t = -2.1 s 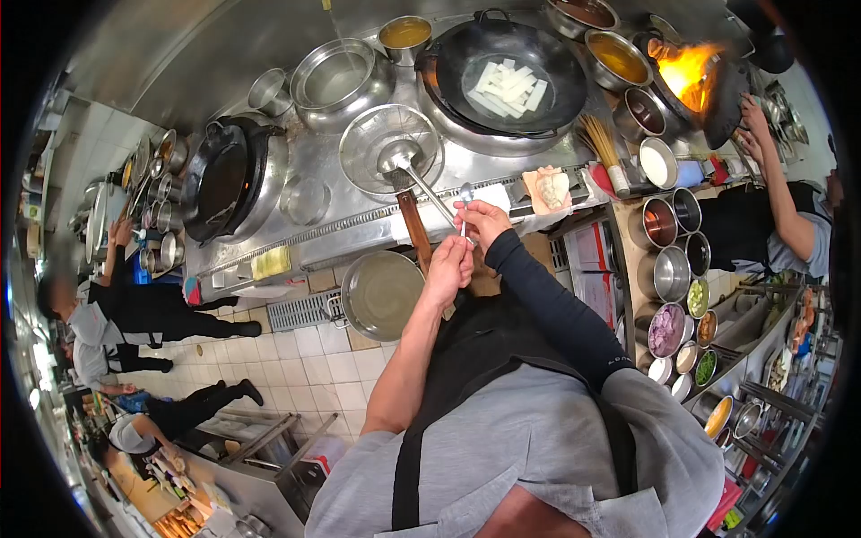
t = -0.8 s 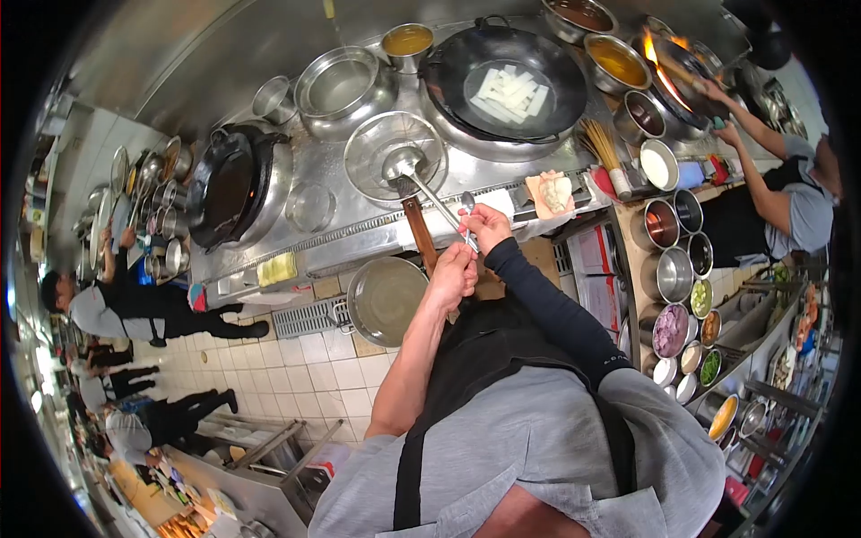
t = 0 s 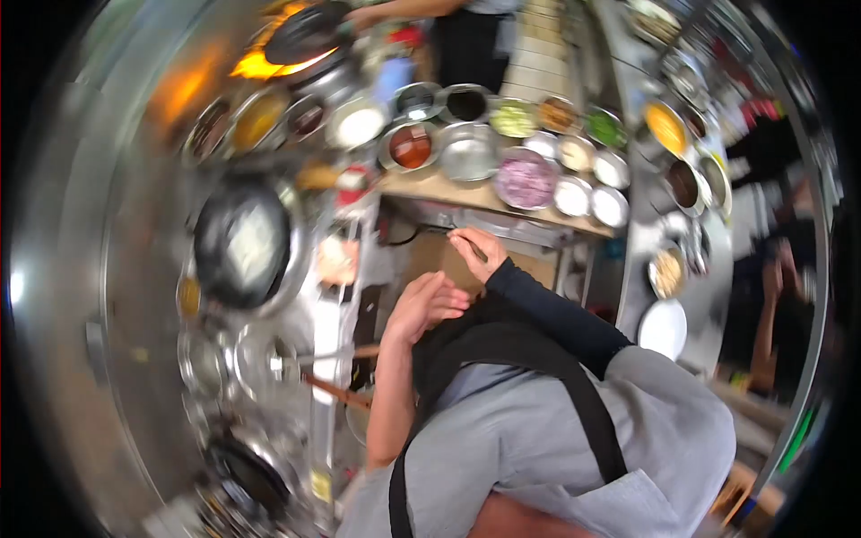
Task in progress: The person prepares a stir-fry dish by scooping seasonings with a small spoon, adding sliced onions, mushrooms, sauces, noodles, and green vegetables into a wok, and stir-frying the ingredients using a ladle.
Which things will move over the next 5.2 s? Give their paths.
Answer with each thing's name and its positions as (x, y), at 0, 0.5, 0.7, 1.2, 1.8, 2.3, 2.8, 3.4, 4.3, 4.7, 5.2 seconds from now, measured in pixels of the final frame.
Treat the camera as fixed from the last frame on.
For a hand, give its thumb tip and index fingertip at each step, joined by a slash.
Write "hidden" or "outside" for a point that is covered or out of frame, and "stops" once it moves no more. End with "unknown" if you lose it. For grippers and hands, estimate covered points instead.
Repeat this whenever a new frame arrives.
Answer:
small metal spoon: (476, 252) (633, 232) (633, 220) (626, 211) (643, 216) (631, 198) (622, 196) (622, 196) hidden hidden hidden
long steel ladle with wooden grip: (318, 358) (318, 358) (318, 358) (318, 358) (318, 358) (318, 358) (318, 358) (318, 358) (318, 358) (312, 359) (270, 258)
left hand: (440, 273)/(452, 283) (447, 304)/(445, 310) (435, 322)/(433, 328) (439, 307)/(440, 307) (424, 323)/(427, 324) (438, 319)/(440, 321) (411, 310)/(419, 311) (367, 278)/(372, 277) (333, 389)/(333, 385) (344, 399)/(350, 396) (345, 404)/(351, 392)
right hand: (458, 241)/(456, 237) (642, 228)/(637, 229) (642, 219)/(637, 219) (633, 208)/(629, 208) (654, 218)/(649, 219) (646, 197)/(642, 197) (605, 223)/(604, 231) (432, 267)/(438, 254) (397, 290)/(400, 282) (353, 363)/(367, 362) (329, 263)/(313, 246)

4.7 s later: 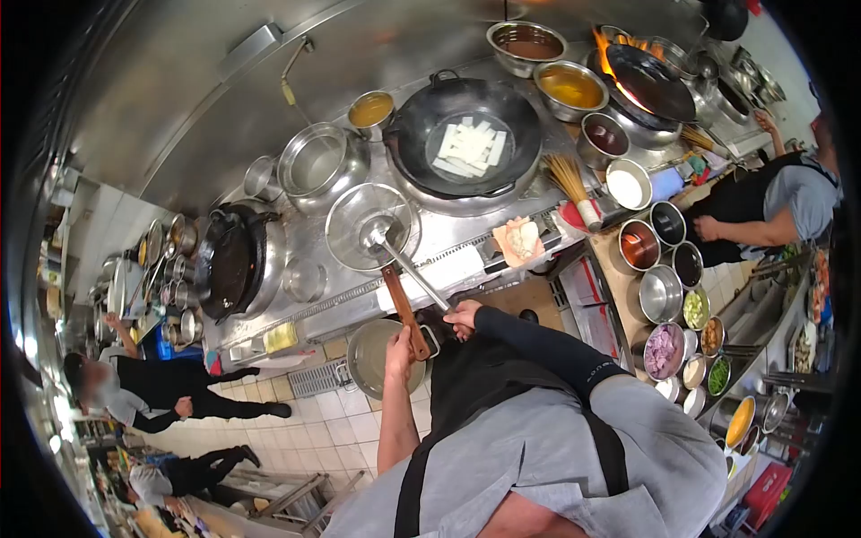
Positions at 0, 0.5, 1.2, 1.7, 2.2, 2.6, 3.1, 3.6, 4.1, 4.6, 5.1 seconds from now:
long steel ladle with wooden grip: (413, 272) (506, 191) (522, 144) (500, 176) (524, 201) (507, 163) (497, 174) (510, 180) (513, 180) (473, 233) (438, 278)
white food strips: (468, 147) (470, 145) (456, 136) (449, 162) (470, 141) (468, 138) (463, 156) (467, 159) (467, 147) stops
left hand: (408, 329)/(411, 330) (402, 332)/(415, 329) (423, 392)/(426, 392) (431, 407)/(433, 406) (422, 381)/(425, 381) (423, 383)/(427, 383) (439, 414)/(441, 416) (416, 370)/(420, 369) (435, 395)/(439, 393) (451, 344)/(453, 344) (471, 337)/(472, 339)
right hand: (443, 315)/(449, 324) (551, 258)/(553, 233) (518, 186)/(527, 170) (521, 201)/(523, 205) (571, 260)/(568, 224) (525, 206)/(526, 190) (506, 205)/(507, 208) (527, 210)/(523, 216) (537, 232)/(541, 215) (476, 256)/(476, 228) (483, 326)/(488, 310)

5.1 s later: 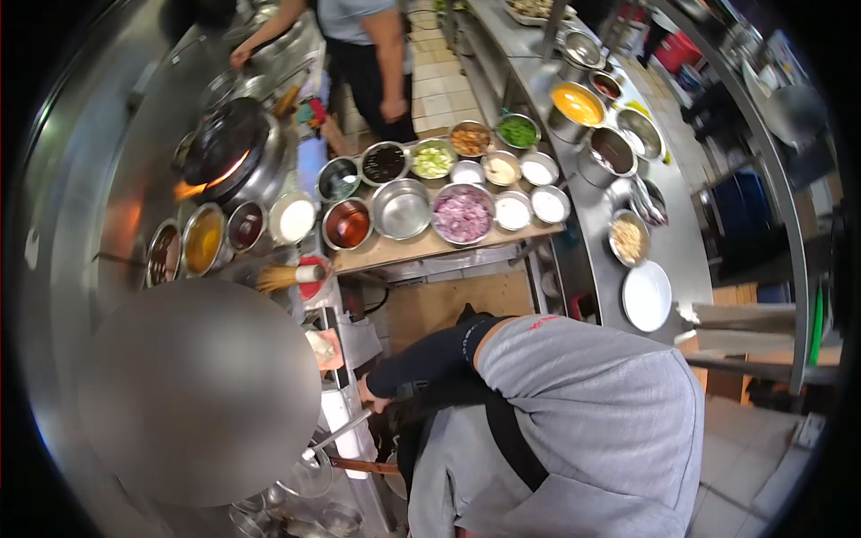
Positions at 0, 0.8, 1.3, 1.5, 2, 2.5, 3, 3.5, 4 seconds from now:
steel bowl of whole fish: (648, 202) (648, 202) (641, 205) (641, 210) (662, 206) (571, 265) (468, 276) (449, 235) (448, 235)
left hand: (408, 405)/(412, 403) (426, 358)/(429, 358) (429, 385)/(430, 386) (448, 395)/(449, 397) (450, 381)/(454, 386) (497, 405)/(494, 404) (518, 420)/(505, 419) (529, 413)/(513, 414) (529, 409)/(513, 412)
right hand: (384, 412)/(373, 400) (622, 233)/(620, 230) (662, 196)/(661, 194) (661, 215)/(662, 217) (664, 226)/(666, 231) (587, 293)/(592, 293) (484, 291)/(487, 291) (461, 238)/(463, 240) (461, 230)/(463, 236)

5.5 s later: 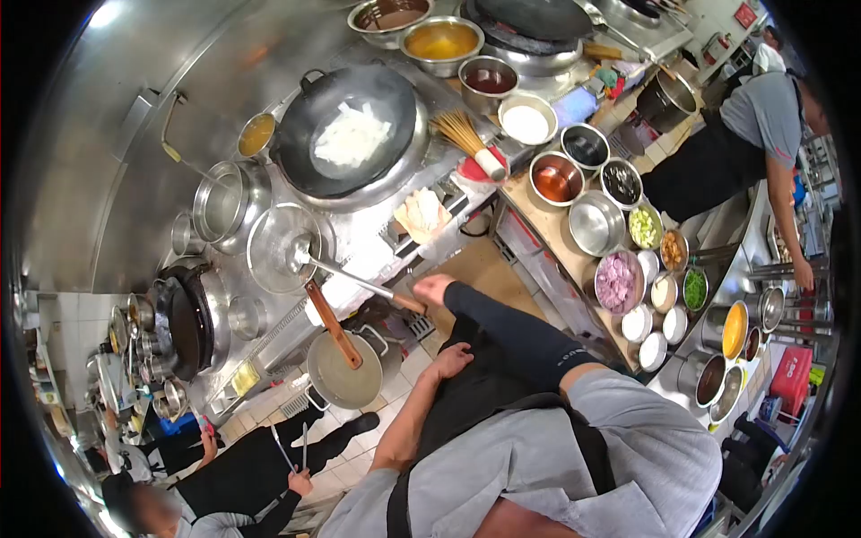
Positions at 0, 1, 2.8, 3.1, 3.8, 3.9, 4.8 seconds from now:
long steel ladle with wooden grip: (352, 278) (352, 278) (352, 278) (352, 278) (386, 169) (411, 154) (393, 140)
white food strips: (351, 136) (351, 136) (351, 136) (351, 136) (349, 135) (347, 136) (347, 153)
wadded cream cloth: (424, 211) (424, 211) (424, 211) (424, 211) (424, 211) (424, 211) (422, 262)
right hand: (413, 287)/(417, 287) (556, 237)/(551, 231) (569, 273)/(566, 268) (513, 290)/(511, 300) (450, 225)/(450, 208) (483, 197)/(478, 175) (425, 152)/(418, 163)

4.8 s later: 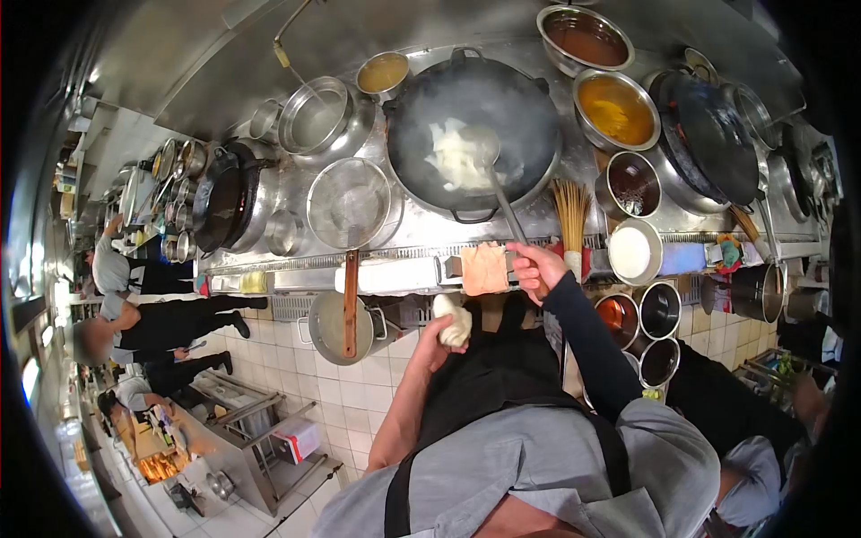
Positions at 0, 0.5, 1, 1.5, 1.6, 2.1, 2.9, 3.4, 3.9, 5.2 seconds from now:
long steel ladle with wooden grip: (503, 202) (515, 171) (529, 194) (532, 244) (524, 249) (397, 194) (629, 161) (649, 169) (579, 188) (477, 228)
black two-handled wok: (472, 136) (472, 136) (468, 134) (448, 183) (436, 189) (384, 165) (466, 142) (471, 137) stops
white food strips: (459, 156) (472, 143) (479, 142) (435, 191) (419, 197) (352, 210) stops
wadded cream cloth: (453, 321) (459, 234) (459, 214) (409, 273) (396, 280) (384, 267) (434, 222) (448, 219) (446, 233) (458, 267)
left hand: (450, 316)/(464, 317) (445, 211)/(459, 227) (466, 210)/(465, 213) (405, 269)/(413, 271) (391, 277)/(400, 279) (366, 268)/(385, 269) (444, 219)/(444, 225) (461, 210)/(462, 215) (449, 217)/(459, 231) (475, 264)/(487, 278)
right hand: (522, 244)/(510, 246) (526, 239)/(528, 240) (516, 289)/(533, 265) (530, 355)/(547, 332) (526, 358)/(542, 335) (471, 307)/(469, 269) (608, 232)/(612, 235) (643, 223)/(643, 229) (584, 252)/(571, 247) (576, 419)/(595, 415)

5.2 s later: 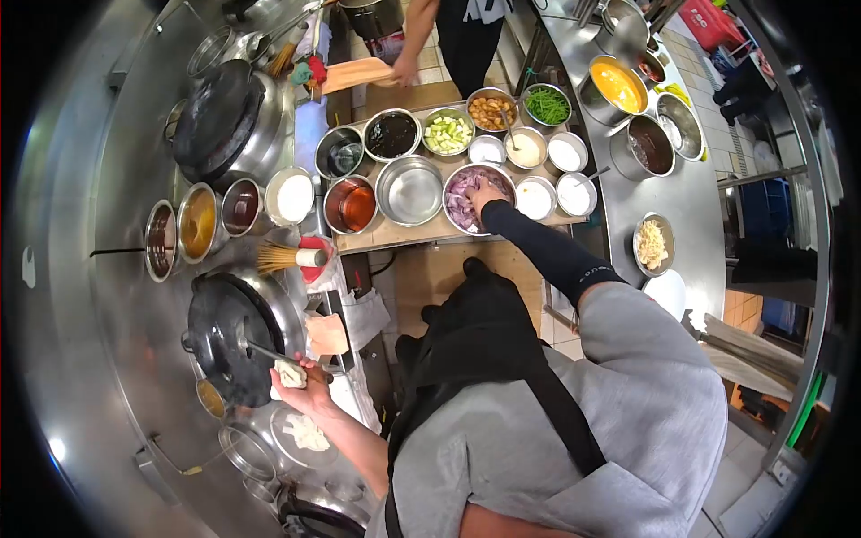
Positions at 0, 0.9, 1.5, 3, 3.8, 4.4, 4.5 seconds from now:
long steel ladle with wooden grip: (272, 355) (260, 379) (247, 399) hidden (252, 385) (248, 451) (250, 457)
wadded cream cloth: (291, 375) (278, 405) (271, 423) (266, 374) (280, 403) (299, 478) (305, 484)
steel bowl of pale mushrooms: (654, 245) (654, 245) (654, 245) (656, 248) (635, 180) (214, 343) (228, 353)
handful of sliced red onion: hidden (505, 182) (379, 192) (249, 340) stops
left hand: (271, 371)/(287, 358) (263, 399)/(277, 389) (259, 422)/(268, 411) (247, 371)/(260, 357) (262, 403)/(276, 392) (294, 472)/(296, 464) (301, 478)/(300, 471)
right hand: (477, 212)/(470, 189) (491, 198)/(489, 177) (315, 280)/(304, 256) (665, 251)/(668, 244) (632, 220)/(638, 210) (224, 338)/(225, 332) (228, 343)/(235, 343)

